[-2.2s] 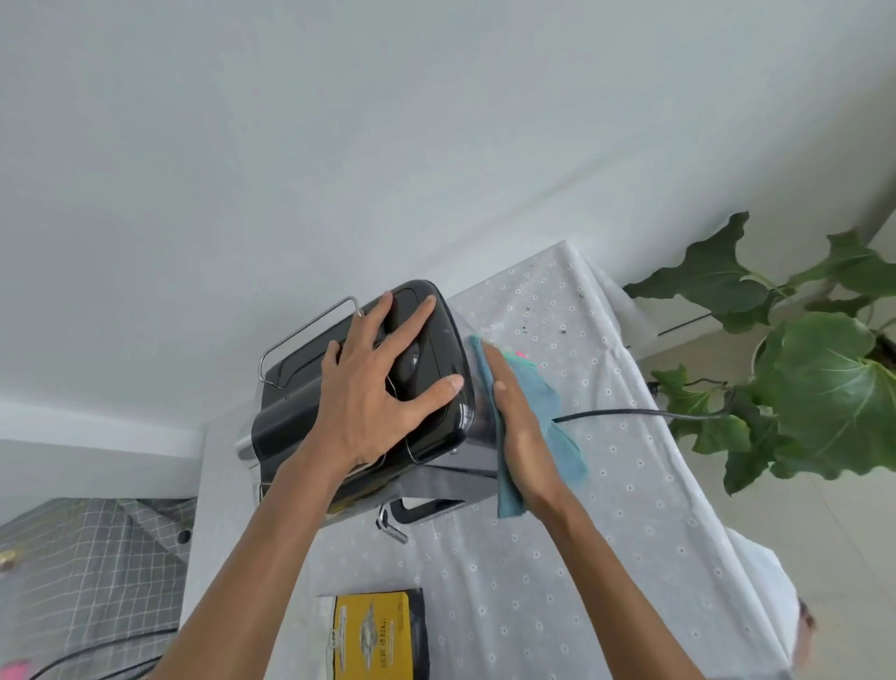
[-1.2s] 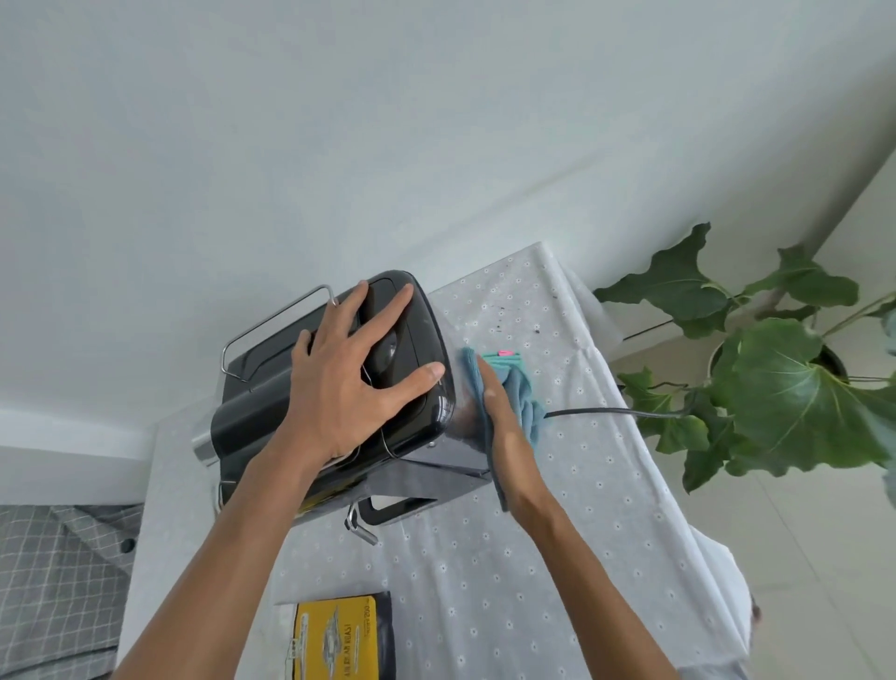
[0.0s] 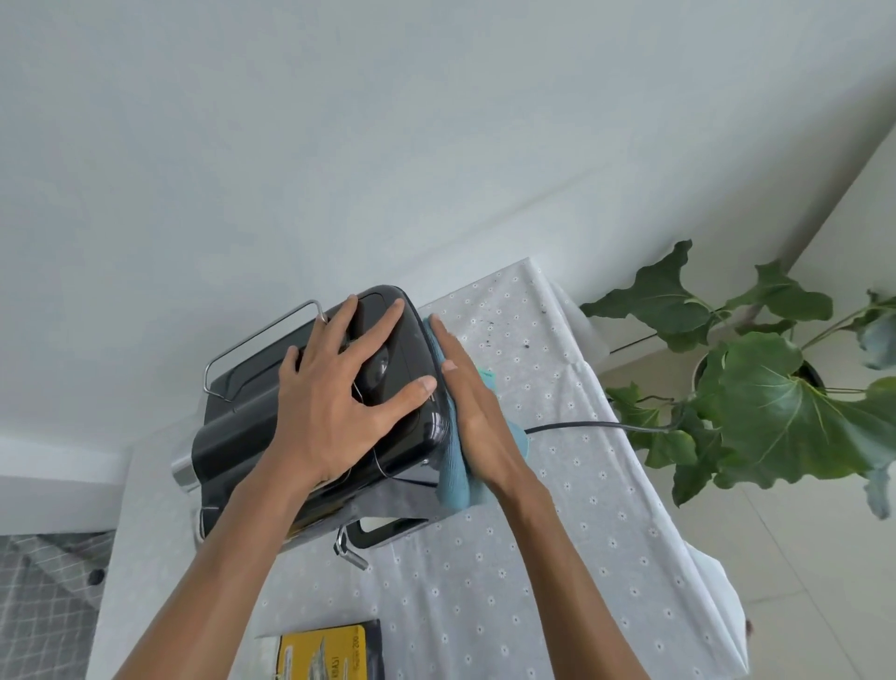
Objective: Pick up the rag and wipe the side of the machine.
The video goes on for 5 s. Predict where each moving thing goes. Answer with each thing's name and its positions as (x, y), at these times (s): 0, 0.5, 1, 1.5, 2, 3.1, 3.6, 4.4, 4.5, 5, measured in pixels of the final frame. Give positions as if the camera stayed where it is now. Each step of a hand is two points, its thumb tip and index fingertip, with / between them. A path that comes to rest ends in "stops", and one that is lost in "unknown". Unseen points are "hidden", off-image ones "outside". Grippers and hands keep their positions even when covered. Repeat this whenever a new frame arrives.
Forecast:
blue cleaning rag: (465, 428) (463, 416) (460, 390) (476, 387) (464, 434) (467, 497) (474, 492) (455, 497) (460, 497) (493, 401)
black espresso machine: (329, 423) (332, 423) (336, 419) (333, 425) (324, 430) (306, 436) (303, 436) (303, 447) (301, 450) (316, 473)
left hand: (428, 380)/(401, 299) (428, 382)/(402, 300) (426, 379)/(401, 299) (427, 379)/(401, 299) (426, 384)/(399, 302) (421, 381)/(398, 304) (415, 386)/(397, 306) (410, 385)/(396, 310) (409, 386)/(394, 310) (408, 388)/(395, 321)
right hand: (443, 355)/(431, 316) (436, 334)/(418, 297) (432, 313)/(409, 287) (432, 331)/(414, 318) (485, 391)/(457, 359) (484, 452)/(496, 406) (482, 470)/(507, 429) (485, 421)/(443, 409) (473, 422)/(444, 418) (495, 348)/(462, 366)

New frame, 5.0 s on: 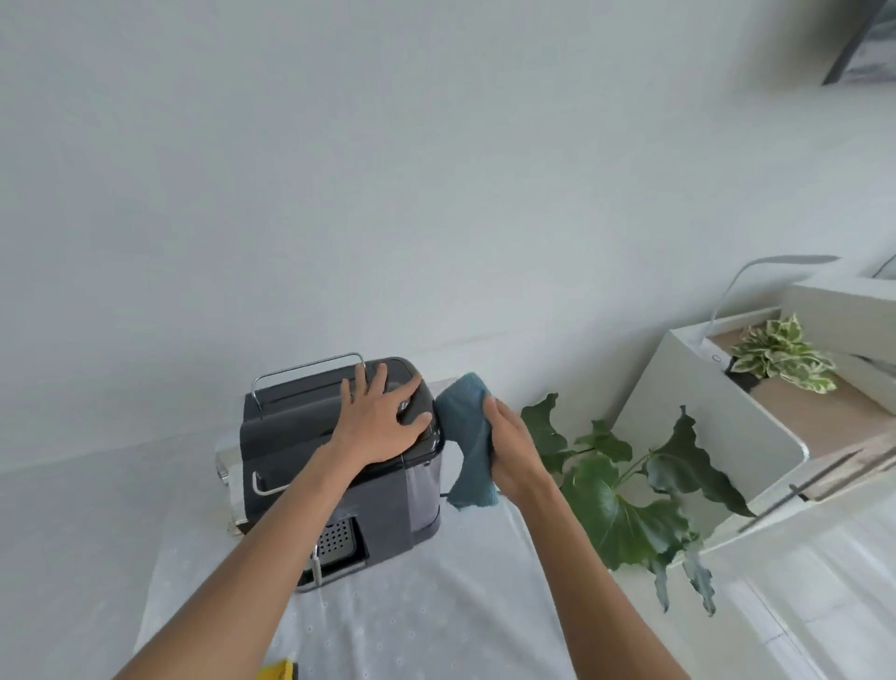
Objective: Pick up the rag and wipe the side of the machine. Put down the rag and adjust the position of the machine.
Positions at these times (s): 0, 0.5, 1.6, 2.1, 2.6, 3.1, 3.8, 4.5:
blue cleaning rag: (468, 437) (481, 422) (488, 532) (462, 538) (484, 616) (483, 604) stops
black espresso machine: (339, 470) (349, 468) (349, 468) (349, 468) (349, 468) (349, 468) (349, 468) (320, 456)
left hand: (429, 413)/(419, 375) (464, 354)/(463, 360) (458, 529)/(451, 541) (426, 557)/(433, 533) outside outside/(447, 622) (362, 431)/(341, 377) (334, 375)/(354, 349)
right hand: (485, 398)/(461, 407) (480, 363)/(461, 357) (545, 485)/(504, 455) (524, 522)/(485, 492) (591, 670)/(525, 632) (551, 647)/(534, 590) (416, 445)/(447, 403) (335, 439)/(412, 428)

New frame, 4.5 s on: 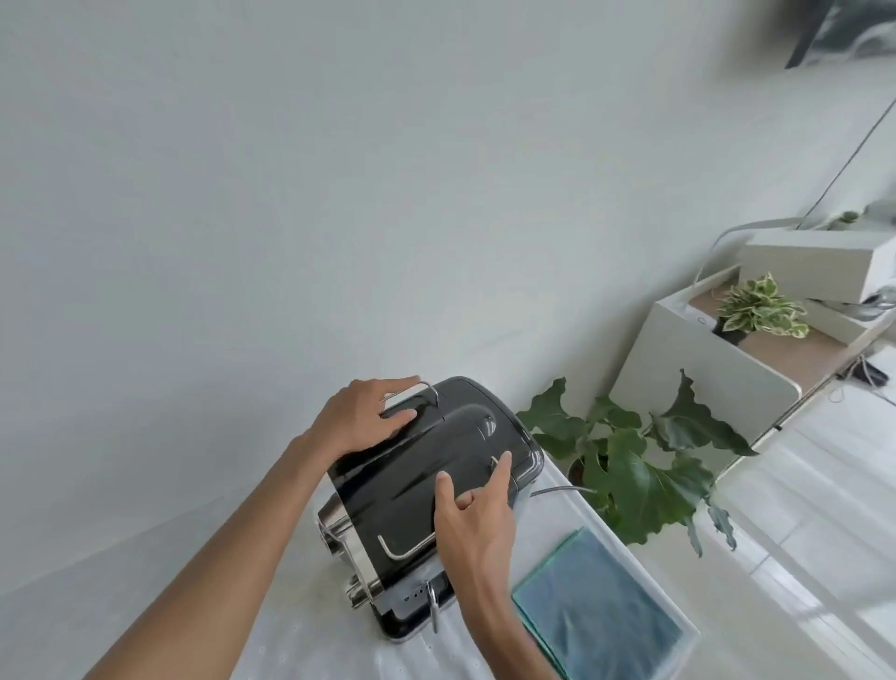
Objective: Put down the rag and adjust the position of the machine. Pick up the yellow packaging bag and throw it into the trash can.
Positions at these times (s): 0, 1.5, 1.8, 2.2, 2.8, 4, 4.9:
black espresso machine: (423, 498) (437, 492) (430, 490) (422, 491) (440, 461) (440, 461) hidden
left hand: (413, 409)/(426, 377) (416, 441)/(339, 432) (417, 431)/(342, 419) (408, 448)/(340, 428) outside/(293, 661) outside outside
right hand: (448, 477)/(518, 449) (431, 420)/(444, 368) (435, 413)/(449, 368) (439, 419)/(451, 369) (425, 592)/(414, 519) outside outside

